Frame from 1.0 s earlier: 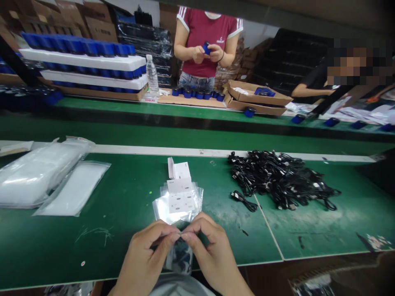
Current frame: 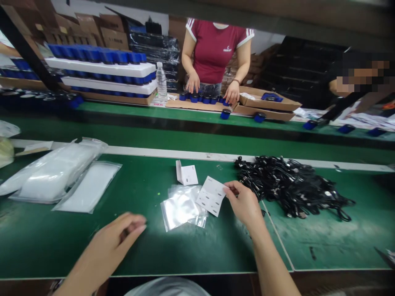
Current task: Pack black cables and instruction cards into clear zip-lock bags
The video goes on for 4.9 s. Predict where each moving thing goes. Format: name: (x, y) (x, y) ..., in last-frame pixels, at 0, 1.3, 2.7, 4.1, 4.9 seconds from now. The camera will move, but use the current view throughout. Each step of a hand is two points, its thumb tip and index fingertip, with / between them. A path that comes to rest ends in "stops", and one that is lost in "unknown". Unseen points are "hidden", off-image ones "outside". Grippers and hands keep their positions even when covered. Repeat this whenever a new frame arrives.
white instruction card: (211, 196) (217, 188) (217, 188) (169, 240) (182, 231)
clear zip-lock bag: hidden (172, 219) (165, 225) (155, 197) (167, 200)
left hand: (146, 230)/(144, 229) (159, 210)/(157, 206) (185, 231)/(180, 248) (153, 205)/(155, 214) (169, 216)/(170, 225)
right hand: (227, 187)/(223, 186) (186, 218)/(191, 224) (193, 233)/(184, 239) (172, 250)/(185, 221) (193, 231)/(182, 224)

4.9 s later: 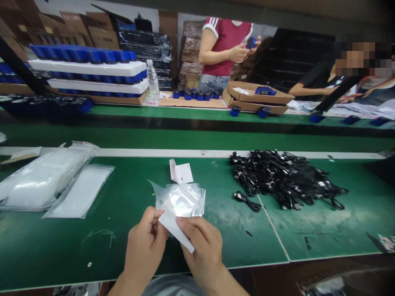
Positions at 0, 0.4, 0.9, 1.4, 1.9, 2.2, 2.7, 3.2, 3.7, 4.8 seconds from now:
white instruction card: (176, 230) (181, 220) (173, 214) (171, 211) (170, 208) (173, 210) (173, 209) hidden hidden hidden
clear zip-lock bag: (161, 200) (165, 201) (173, 215) (173, 214) (170, 210) (175, 214) (176, 211) (183, 242) stops
coiled black USB cable: (247, 201) (247, 201) (247, 201) (244, 200) (199, 227) (194, 219) (180, 210) (182, 239) (182, 244) (184, 244)
left hand: (163, 216)/(164, 225) (177, 226)/(177, 234) (187, 238)/(190, 244) (188, 220)/(187, 229) (185, 220)/(185, 230) (182, 224)/(184, 229) (184, 229)/(186, 238) (189, 254)/(193, 214) (188, 223)/(188, 229) (180, 230)/(184, 238)
right hand: (187, 230)/(176, 223) (186, 234)/(176, 232) (185, 223)/(183, 225) (239, 201)/(238, 199) (201, 228)/(198, 225) (195, 227)/(195, 225) (193, 226)/(187, 228) (195, 240)/(194, 250) (199, 225)/(200, 233) (182, 240)/(186, 245)

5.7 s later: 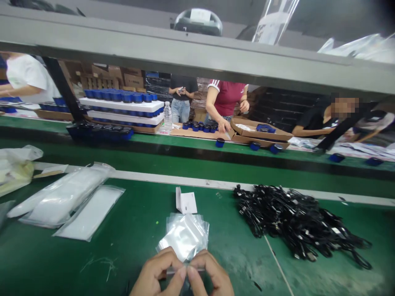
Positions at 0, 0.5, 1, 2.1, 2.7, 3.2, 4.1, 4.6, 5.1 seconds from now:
clear zip-lock bag: hidden hidden (175, 248) (176, 241) (167, 246) (172, 247) (170, 245) (168, 249) (159, 230)
white instruction card: hidden hidden hidden hidden hidden hidden hidden (182, 199) (178, 255)

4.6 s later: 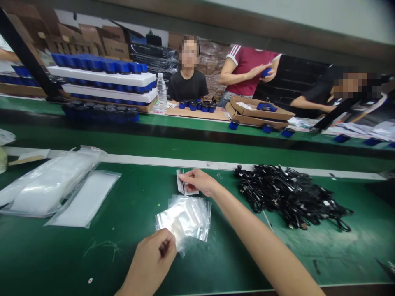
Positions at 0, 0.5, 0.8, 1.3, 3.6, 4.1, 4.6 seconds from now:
clear zip-lock bag: (172, 230) (162, 214) (158, 208) (166, 208) hidden (172, 231) (173, 231)
white instruction card: (183, 182) (184, 238) (172, 252) (175, 250) hidden (173, 237) (175, 234)
pile of black cables: (289, 195) (289, 195) (289, 195) (289, 195) (255, 205) (255, 212) (265, 212)
left hand: (172, 239)/(169, 255) (159, 214)/(160, 226) (156, 213)/(156, 225) (164, 225)/(163, 231) unknown
right hand: (179, 175)/(181, 180) (193, 225)/(193, 240) (175, 252)/(181, 230) (186, 258)/(177, 245) (253, 178)/(255, 176) (254, 178)/(253, 174) (230, 219)/(226, 218)

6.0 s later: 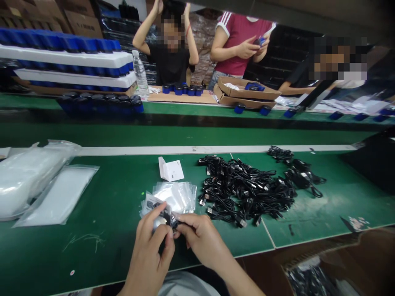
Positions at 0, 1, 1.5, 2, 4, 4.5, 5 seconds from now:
clear zip-lock bag: (157, 213) (162, 238) (169, 242) (169, 241) hidden hidden hidden
white instruction card: (157, 211) (162, 242) (170, 244) (169, 251) hidden hidden hidden
coiled black USB cable: (171, 220) (158, 239) (164, 244) (166, 244) hidden hidden hidden
left hand: (166, 233)/(171, 237) (167, 224)/(165, 221) (161, 223)/(161, 235) (163, 225)/(169, 231) (118, 252)/(120, 239) (143, 216)/(137, 202) (158, 231)/(162, 224)
right hand: (179, 226)/(170, 237) (176, 225)/(177, 230) (181, 223)/(183, 232) (168, 230)/(167, 232) (166, 223)/(160, 229) (176, 217)/(176, 204) (154, 232)/(157, 235)

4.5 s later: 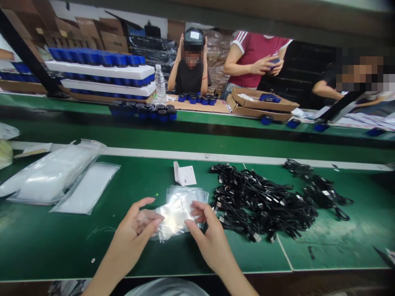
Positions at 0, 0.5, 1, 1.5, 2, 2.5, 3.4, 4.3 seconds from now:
clear zip-lock bag: (175, 217) (171, 218) (169, 222) (156, 223) (164, 221) (168, 220) (146, 196) (163, 205)
white instruction card: hidden hidden hidden hidden (179, 173) (183, 174) (160, 235) (170, 215)
left hand: (160, 215)/(154, 201) (173, 232)/(176, 226) (171, 229)/(169, 244) (174, 231)/(171, 246) (168, 228)/(165, 242) (166, 222)/(165, 235) (148, 202)/(148, 210) (171, 229)/(173, 234)
right hand: (189, 220)/(189, 208) (170, 232)/(172, 236) (179, 240)/(175, 247) (182, 230)/(179, 240) (174, 166)/(181, 166) (182, 167)/(182, 172) (150, 254)/(156, 237) (181, 229)/(178, 236)

